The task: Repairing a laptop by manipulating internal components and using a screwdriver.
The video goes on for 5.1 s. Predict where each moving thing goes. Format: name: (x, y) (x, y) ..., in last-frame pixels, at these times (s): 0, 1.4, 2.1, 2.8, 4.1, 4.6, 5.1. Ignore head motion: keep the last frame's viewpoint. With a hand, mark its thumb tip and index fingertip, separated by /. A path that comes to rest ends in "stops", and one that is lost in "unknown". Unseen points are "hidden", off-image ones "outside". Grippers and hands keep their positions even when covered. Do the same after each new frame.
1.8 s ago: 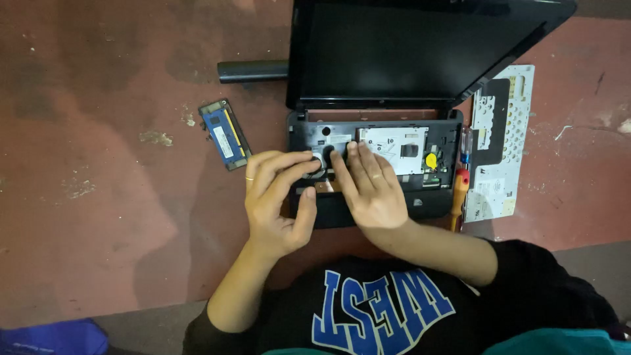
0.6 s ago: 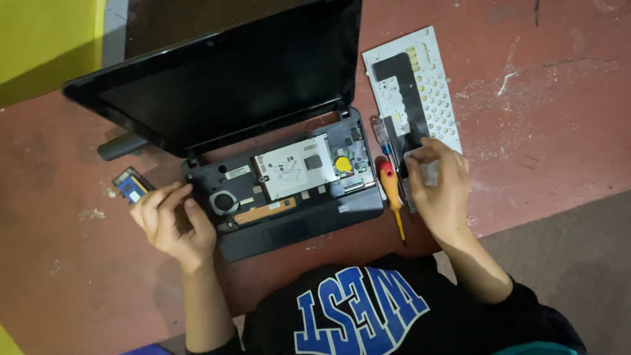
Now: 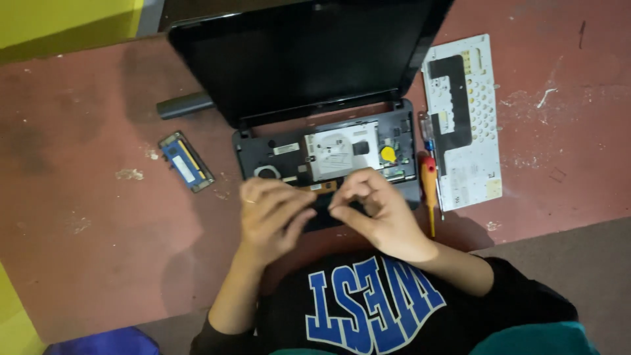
left hand: (314, 207)/(314, 197) (285, 216)/(279, 220) (196, 200)/(198, 201) (199, 202)/(201, 201) (223, 182)/(220, 185) (219, 182)/(214, 185) (215, 185)/(212, 188)
right hand: (334, 211)/(343, 191) (293, 221)/(286, 224) (267, 164)/(266, 144) (240, 176)/(229, 170) (300, 157)/(290, 153) (263, 157)/(258, 157) (236, 180)/(231, 173)

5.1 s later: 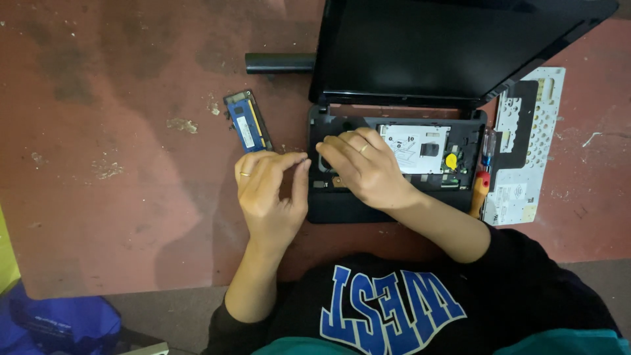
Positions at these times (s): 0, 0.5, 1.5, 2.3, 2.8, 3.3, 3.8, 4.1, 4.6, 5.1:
left hand: (307, 158)/(306, 160) (307, 157)/(306, 160) (312, 143)/(317, 142) (343, 164)/(340, 171) (304, 124)/(301, 126) (290, 114)/(285, 122) (167, 84)/(183, 91) (146, 77)/(161, 79) (163, 75)/(180, 84) (194, 75)/(203, 84)
right hand: (327, 157)/(319, 148) (330, 163)/(315, 148) (363, 156)/(356, 146) (353, 168)/(355, 165) (349, 165)/(345, 161) (315, 181)/(315, 178) (312, 181)/(314, 179) (310, 179)/(312, 181) (314, 213)/(313, 181) (480, 186)/(496, 159)

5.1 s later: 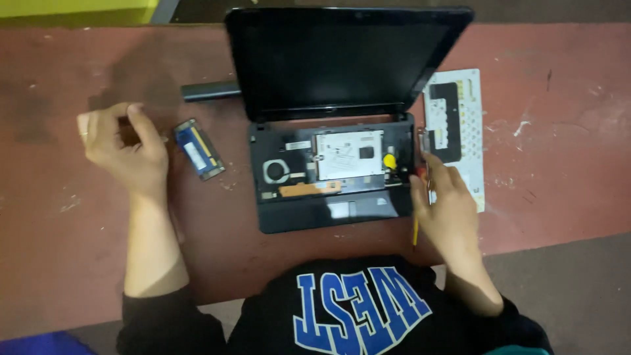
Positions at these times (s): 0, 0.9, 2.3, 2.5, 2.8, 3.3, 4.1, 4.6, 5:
orange screwdriver with red cap: (418, 202) (478, 148) (431, 153) (421, 162) (410, 155) (423, 146) (428, 141) (424, 149) (422, 149)
left hand: (128, 107)/(140, 115) (373, 149)/(370, 118) (375, 148)/(386, 146) (376, 148)/(385, 145) (377, 142)/(388, 140) (433, 178)/(438, 128) (425, 144)/(439, 136) (435, 167)/(448, 138) (431, 162)/(437, 147)
right hand: (414, 180)/(425, 154) (491, 143)/(516, 103) (426, 154)/(466, 144) (417, 164)/(441, 163) (413, 162)/(415, 159) (426, 149)/(452, 132) (450, 170)/(449, 131) (427, 155)/(452, 145) (403, 145)/(454, 158)

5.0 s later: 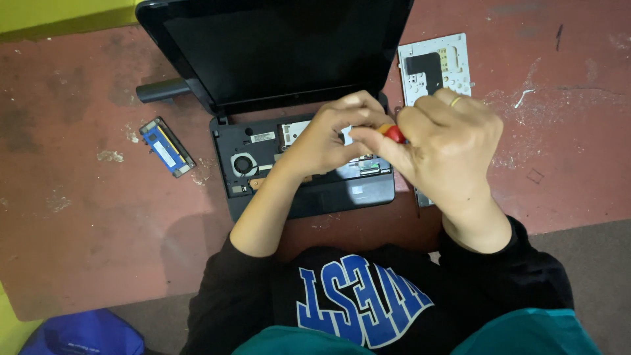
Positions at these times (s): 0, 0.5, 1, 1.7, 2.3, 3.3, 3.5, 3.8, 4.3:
orange screwdriver with red cap: (386, 132) (380, 128) (388, 126) (376, 133) (390, 133) (390, 135) (423, 133) (458, 157) (439, 157)
left hand: (383, 148)/(397, 130) (375, 131)/(392, 126) (385, 147)/(399, 115) (376, 133)/(390, 132) (391, 156)/(386, 132) (355, 114)/(375, 103) (364, 128)/(376, 117) (365, 135)/(376, 130) (357, 127)/(372, 124)
right hand: (349, 132)/(412, 142) (403, 134)/(384, 117) (368, 123)/(418, 130) (392, 147)/(369, 130) (373, 114)/(412, 130) (386, 123)/(402, 129) (412, 128)/(445, 119) (452, 144)/(483, 158) (433, 148)/(462, 157)

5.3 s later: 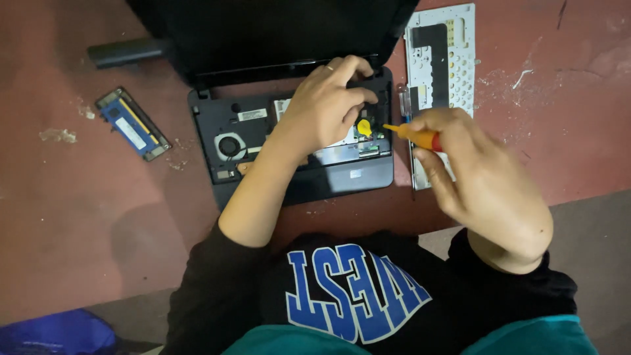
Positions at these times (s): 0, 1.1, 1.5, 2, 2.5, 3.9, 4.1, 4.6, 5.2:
orange screwdriver with red cap: (416, 135) (419, 130) (424, 131) (423, 131) (426, 126) (420, 134) stops
left hand: (358, 105)/(373, 102) (365, 116)/(384, 89) (383, 119)/(422, 117) (398, 142)/(418, 122) (414, 133)/(421, 122) (414, 125)/(433, 128) (417, 137)/(439, 121) (412, 134)/(420, 132) (420, 155)/(422, 123)
right hand: (422, 149)/(423, 125) (410, 129)/(419, 116) (454, 151)/(439, 137) (401, 114)/(453, 138) (396, 142)/(470, 130) (427, 149)/(418, 132) (423, 125)/(448, 113) (447, 146)/(439, 110) (421, 99)/(458, 143)

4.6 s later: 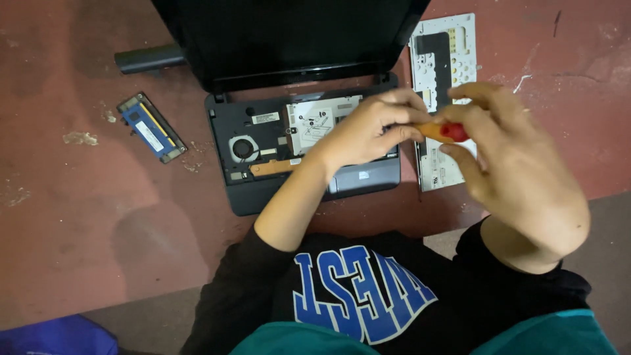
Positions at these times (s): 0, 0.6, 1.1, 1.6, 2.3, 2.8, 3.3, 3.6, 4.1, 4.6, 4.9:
orange screwdriver with red cap: (434, 131) (432, 135) (422, 136) (434, 142) (430, 141) (446, 165) (424, 166) (416, 169) (399, 160) (408, 164) (404, 162)
left hand: (420, 136)/(427, 135) (428, 157)/(429, 125) (408, 139)/(419, 130) (369, 132)/(358, 111) (367, 131)/(357, 106) (351, 128)/(357, 111) (364, 127)/(357, 112) (365, 127)/(355, 111) (358, 115)/(364, 107) (407, 177)/(402, 166) (399, 167)/(425, 146)
right hand: (455, 147)/(446, 112) (429, 103)/(464, 145) (419, 138)/(426, 131) (418, 150)/(448, 125) (418, 136)/(442, 143) (442, 155)/(469, 160) (417, 156)/(440, 164) (409, 167)/(435, 170) (400, 175)/(405, 158) (386, 200)/(408, 129) (403, 169)/(414, 149)

